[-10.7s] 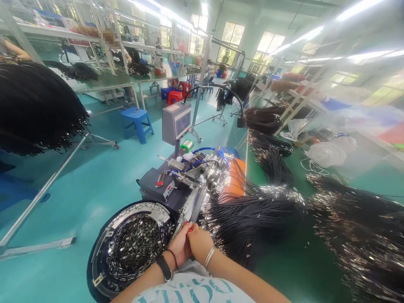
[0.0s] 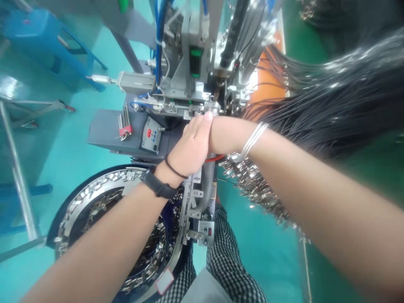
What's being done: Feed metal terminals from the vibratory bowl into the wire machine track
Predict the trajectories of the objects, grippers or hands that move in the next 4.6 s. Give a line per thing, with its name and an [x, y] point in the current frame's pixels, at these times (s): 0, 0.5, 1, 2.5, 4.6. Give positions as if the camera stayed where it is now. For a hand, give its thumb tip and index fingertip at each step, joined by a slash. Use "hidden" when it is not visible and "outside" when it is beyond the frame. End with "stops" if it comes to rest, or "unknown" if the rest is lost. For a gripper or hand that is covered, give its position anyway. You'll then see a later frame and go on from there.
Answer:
red-handled cutters: hidden [208, 137] [208, 172] [189, 190] [191, 197]
left hand: [209, 116]/[220, 118] [196, 142]/[202, 139] [194, 170]/[205, 167] unknown

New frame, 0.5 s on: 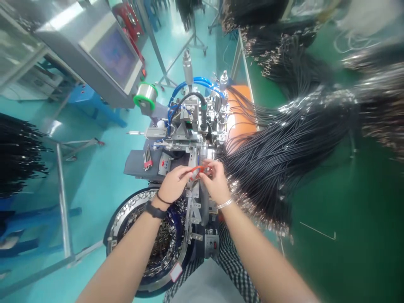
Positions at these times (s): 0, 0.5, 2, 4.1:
red-handled cutters: [199, 168] [199, 190] [191, 203] [192, 206]
left hand: [192, 172]/[196, 169] [191, 189]/[197, 187] unknown
right hand: [201, 174]/[203, 165] [197, 196]/[192, 192] [184, 223]/[182, 207] [194, 209]/[195, 213]

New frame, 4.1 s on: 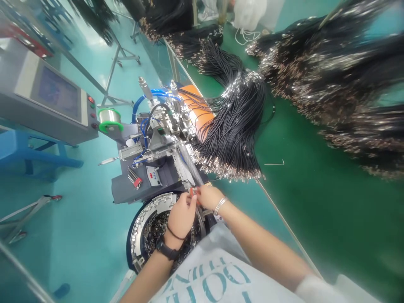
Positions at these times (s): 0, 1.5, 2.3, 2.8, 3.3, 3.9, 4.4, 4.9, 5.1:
red-handled cutters: [194, 193] [198, 173] [203, 178] [201, 175] [198, 174] [197, 172] [198, 173] [195, 170] [196, 170]
left hand: [194, 196]/[193, 197] [209, 242]/[211, 236] [208, 267]/[208, 254] [198, 198]/[200, 193] [212, 204]/[214, 200] [214, 201]/[215, 199] [210, 196]/[212, 195] stops
right hand: [197, 194]/[200, 197] [197, 171]/[198, 168] [201, 176]/[201, 172] [199, 175]/[199, 169] [195, 173]/[198, 168] [195, 171]/[197, 166] stops

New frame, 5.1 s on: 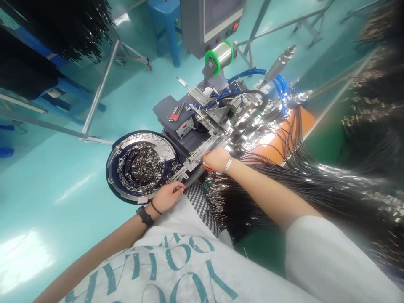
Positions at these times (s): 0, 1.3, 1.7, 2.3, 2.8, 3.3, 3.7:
red-handled cutters: [205, 165] [202, 177] [209, 169] [205, 167] stops
left hand: [184, 189]/[185, 189] [182, 188]/[184, 188] [175, 188]/[179, 188] [176, 189]/[180, 189] [180, 183]/[182, 183] [179, 186]/[182, 185] [178, 186]/[181, 187]
right hand: [205, 163]/[210, 163] [203, 174]/[205, 171] [211, 165]/[215, 166] [205, 164]/[209, 164] stops

